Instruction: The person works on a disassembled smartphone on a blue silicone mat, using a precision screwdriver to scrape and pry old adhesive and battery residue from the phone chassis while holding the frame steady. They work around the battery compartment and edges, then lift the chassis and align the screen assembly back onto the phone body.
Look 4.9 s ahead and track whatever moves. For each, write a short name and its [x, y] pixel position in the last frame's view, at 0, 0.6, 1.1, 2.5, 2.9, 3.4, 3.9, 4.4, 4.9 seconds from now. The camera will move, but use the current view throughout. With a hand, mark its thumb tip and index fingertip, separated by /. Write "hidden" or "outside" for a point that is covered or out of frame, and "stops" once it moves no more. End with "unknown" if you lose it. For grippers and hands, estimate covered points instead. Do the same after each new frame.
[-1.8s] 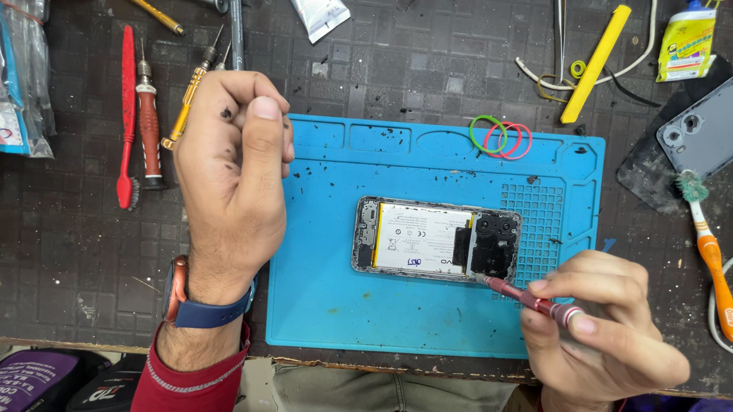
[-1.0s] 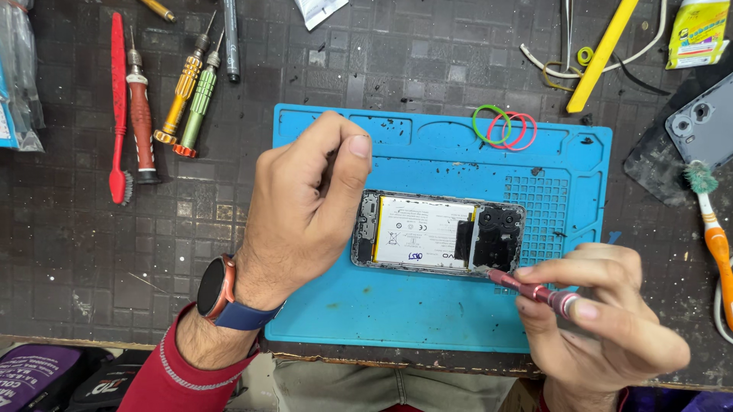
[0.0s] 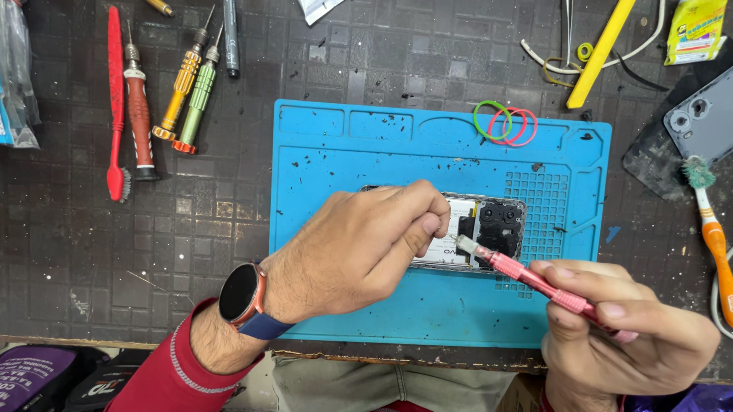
pink-red metal precision screwdriver: [541, 284] [536, 281] [533, 279] [617, 289] [622, 269] [611, 187] [558, 209] [551, 211] [572, 187]
left hand: [430, 223]/[432, 222] [434, 227]/[434, 225] [435, 231]/[432, 227] [437, 237]/[443, 215] [435, 236]/[443, 215] [430, 237]/[440, 221] [429, 239]/[437, 226] stops
right hand: [562, 292]/[622, 303] [556, 289]/[616, 297] [554, 289]/[612, 300] [633, 305]/outside [646, 292]/[727, 299] [626, 198]/[714, 179] [559, 211]/[649, 197] [555, 214]/[638, 206] [600, 181]/[646, 148]

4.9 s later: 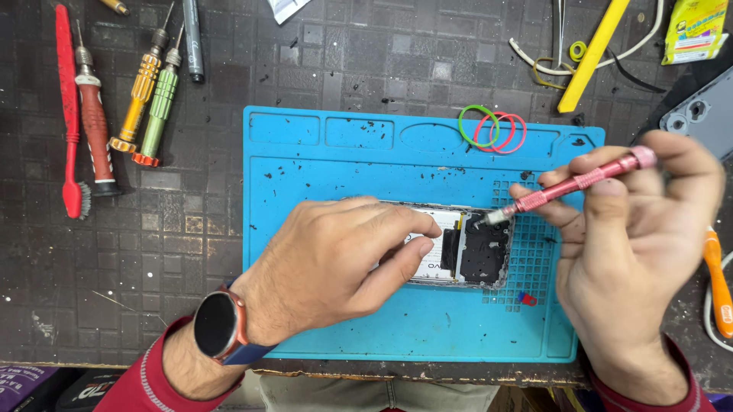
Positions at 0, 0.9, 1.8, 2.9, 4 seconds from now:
pink-red metal precision screwdriver: [565, 188] [546, 187] [559, 191] [530, 235] [513, 223]
left hand: [421, 249]/[422, 233] [422, 252]/[419, 239] [425, 255]/[422, 237] [427, 253]/[425, 234] [431, 300]/[416, 232]
right hand: [594, 182]/[641, 147] [547, 179]/[592, 147] [553, 193]/[614, 165] [511, 238]/[594, 228] [501, 229]/[566, 230]

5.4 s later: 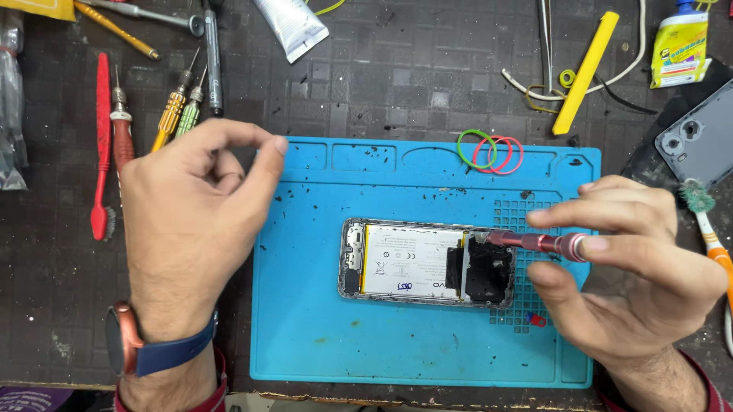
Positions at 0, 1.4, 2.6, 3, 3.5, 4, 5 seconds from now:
pink-red metal precision screwdriver: [531, 241] [528, 253] [536, 239] [549, 241] [548, 249] [545, 245] [545, 240]
left hand: [274, 149]/[264, 148] [282, 141]/[277, 142] [281, 145]/[270, 139] [275, 140]/[268, 129] [246, 122]/[238, 113] [296, 148]/[283, 139] [206, 108]/[245, 154]
right hand: [524, 246]/[602, 240] [517, 262]/[576, 263] [530, 244]/[601, 236] [533, 245]/[606, 238] [533, 251]/[608, 249] [538, 249]/[606, 247] [536, 237]/[602, 230]

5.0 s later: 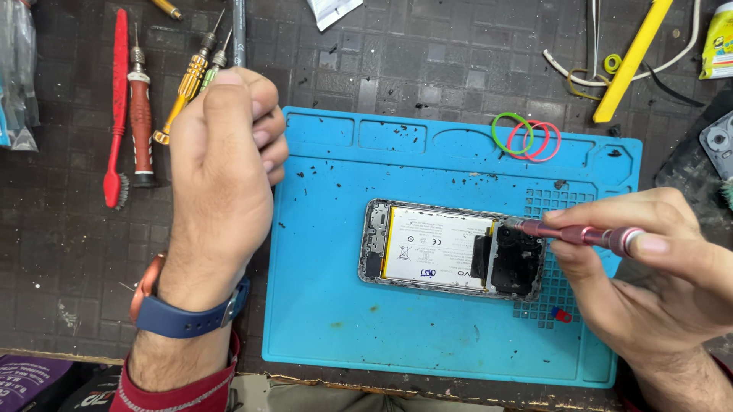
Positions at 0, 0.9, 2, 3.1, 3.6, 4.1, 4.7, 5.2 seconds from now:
pink-red metal precision screwdriver: [572, 233] [580, 234] [557, 271] [557, 271] [658, 214] [665, 209] [707, 173] outside
open smartphone with exposed white battery: [451, 250] [451, 250] [451, 250] [451, 250] [451, 250] [458, 255] [438, 287] [384, 257]
left hand: [229, 74]/[266, 127] [382, 144]/[391, 139] [438, 207]/[437, 225] [445, 218]/[451, 225] [461, 280]/[438, 179] [430, 306]/[437, 207] [440, 291]/[411, 261] [389, 277]/[392, 241]
right hand: [561, 230]/[637, 224] [544, 230]/[604, 224] [564, 258]/[646, 264] [564, 264]/[638, 266] [644, 232]/[701, 222] [686, 222]/[715, 211] [722, 206]/[717, 197] outside/[727, 194]

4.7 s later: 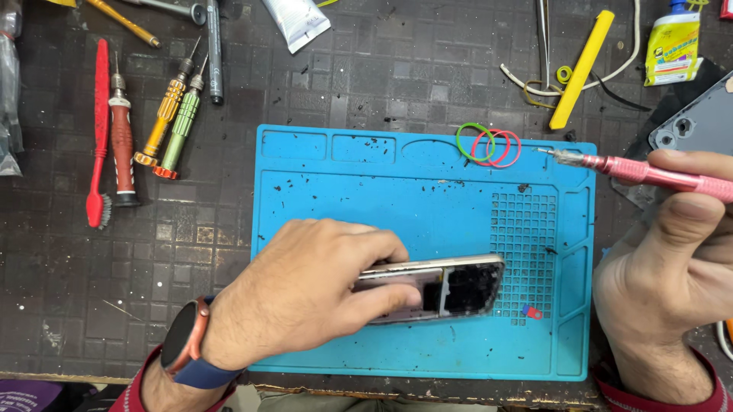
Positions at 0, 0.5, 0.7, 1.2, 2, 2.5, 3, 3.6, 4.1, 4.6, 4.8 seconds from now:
pink-red metal precision screwdriver: [653, 175] [683, 163] [668, 171] [635, 197] [567, 217] [567, 215] [559, 185] [549, 184] [551, 185] stops
open smartphone with exposed white battery: [412, 292] [362, 266] [389, 281] [416, 257] [414, 261] stops
left hand: [415, 296]/[389, 269] [367, 285]/[372, 249] [391, 293]/[398, 261] [426, 331]/[412, 315] [456, 327]/[461, 239] [446, 320]/[457, 239] [445, 316]/[458, 232] [434, 312]/[451, 229] stops
right hand: [665, 206]/[665, 196] [699, 203]/[674, 193] [694, 206]/[667, 195] [659, 216]/[637, 201] [553, 222]/[648, 196] [553, 217]/[652, 197] [574, 185]/[627, 138] [551, 183]/[592, 135] [551, 183]/[594, 143] [552, 184]/[598, 138] [557, 185]/[602, 138]

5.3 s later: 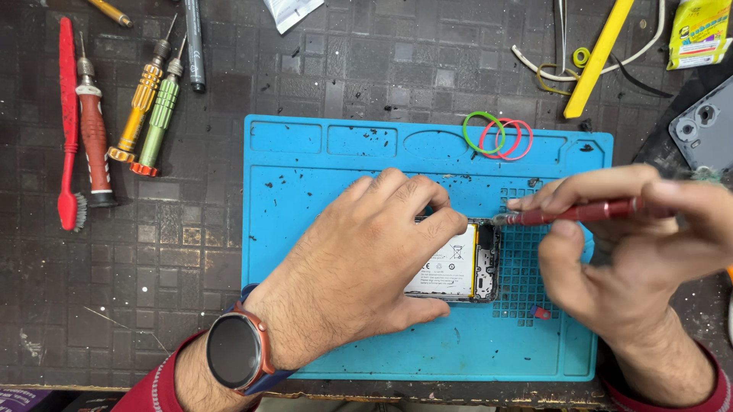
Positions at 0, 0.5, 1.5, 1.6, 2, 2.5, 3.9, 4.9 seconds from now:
pink-red metal precision screwdriver: [578, 213] [547, 227] [541, 236] [551, 239] [550, 230] [541, 224] [542, 211] [597, 195]
open smartphone with exposed white battery: [413, 259] [413, 259] [406, 256] [406, 255] [406, 255] [407, 256] [406, 250] [393, 255]
left hand: [435, 314]/[457, 230] [434, 311]/[456, 253] [433, 306]/[453, 251] [432, 309]/[451, 254] [433, 308]/[452, 253] [432, 309]/[452, 255] [431, 302]/[447, 249] [372, 108]/[360, 101]
right hand: [554, 209]/[599, 185] [533, 236]/[569, 213] [531, 239]/[602, 229] [526, 249]/[607, 239] [534, 239]/[622, 225] [532, 231]/[620, 213] [534, 216]/[627, 203] [590, 201]/[699, 205]

